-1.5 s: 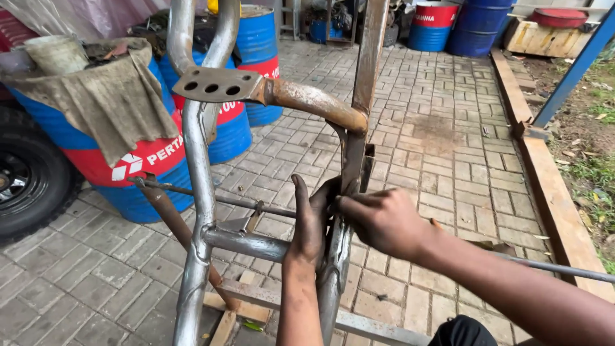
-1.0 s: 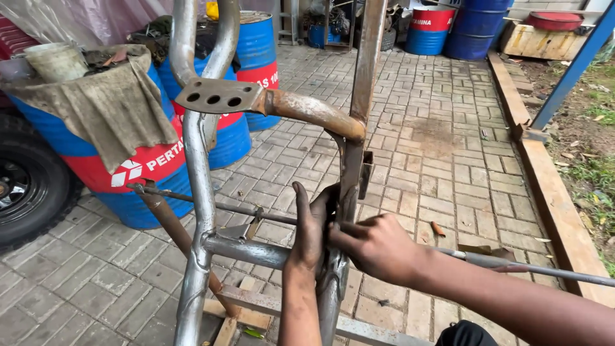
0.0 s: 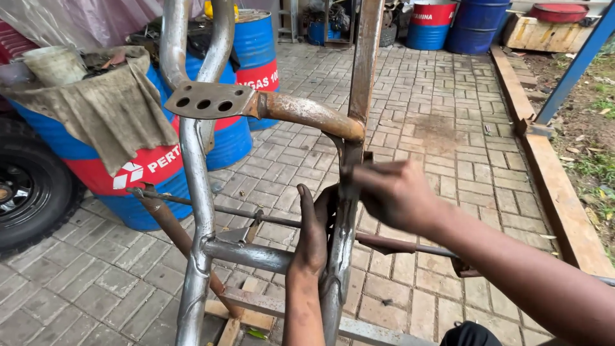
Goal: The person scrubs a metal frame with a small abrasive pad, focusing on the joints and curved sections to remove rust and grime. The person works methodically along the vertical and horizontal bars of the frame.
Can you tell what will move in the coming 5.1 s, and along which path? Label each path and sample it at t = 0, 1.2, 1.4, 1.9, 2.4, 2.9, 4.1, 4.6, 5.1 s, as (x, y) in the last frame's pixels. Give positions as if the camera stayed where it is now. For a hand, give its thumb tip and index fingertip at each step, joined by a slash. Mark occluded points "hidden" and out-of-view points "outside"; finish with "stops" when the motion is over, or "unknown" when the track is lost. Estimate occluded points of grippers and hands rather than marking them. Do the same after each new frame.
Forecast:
small dark abrasive pad: (350, 179) (360, 152) (359, 155) (355, 165) (344, 188) (333, 197) (341, 189) (344, 183) (392, 204)
left hand: (302, 180)/(351, 174) (302, 188)/(345, 181) (303, 190)/(342, 185) (304, 185)/(345, 181) (310, 180)/(347, 176) (307, 181)/(347, 176) (304, 180)/(349, 178) (304, 185)/(346, 180) (307, 203)/(324, 210)
right hand: (361, 187)/(343, 185) (370, 168)/(353, 154) (369, 167)/(353, 154) (363, 183)/(349, 172) (357, 197)/(337, 192) (352, 205)/(332, 205) (365, 191)/(374, 198) (365, 191)/(372, 196) (404, 213)/(393, 208)

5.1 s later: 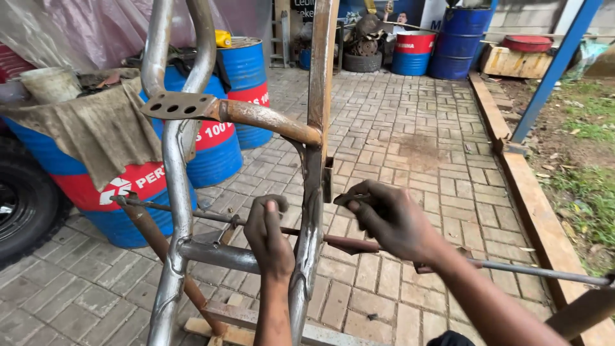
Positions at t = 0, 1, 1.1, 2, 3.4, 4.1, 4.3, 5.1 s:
small dark abrasive pad: (346, 199) (283, 192) (279, 191) (294, 192) (292, 194) (296, 192) (292, 196) (289, 196)
left hand: (270, 198)/(288, 206) (277, 178)/(279, 191) (279, 183)/(281, 194) (306, 193)/(300, 188) (306, 193)/(299, 194) (305, 196)/(300, 191) (300, 197)/(301, 199) (302, 197)/(294, 193)
right hand: (356, 206)/(348, 202) (330, 221)/(342, 234) (332, 219)/(341, 233) (335, 189)/(319, 179) stops

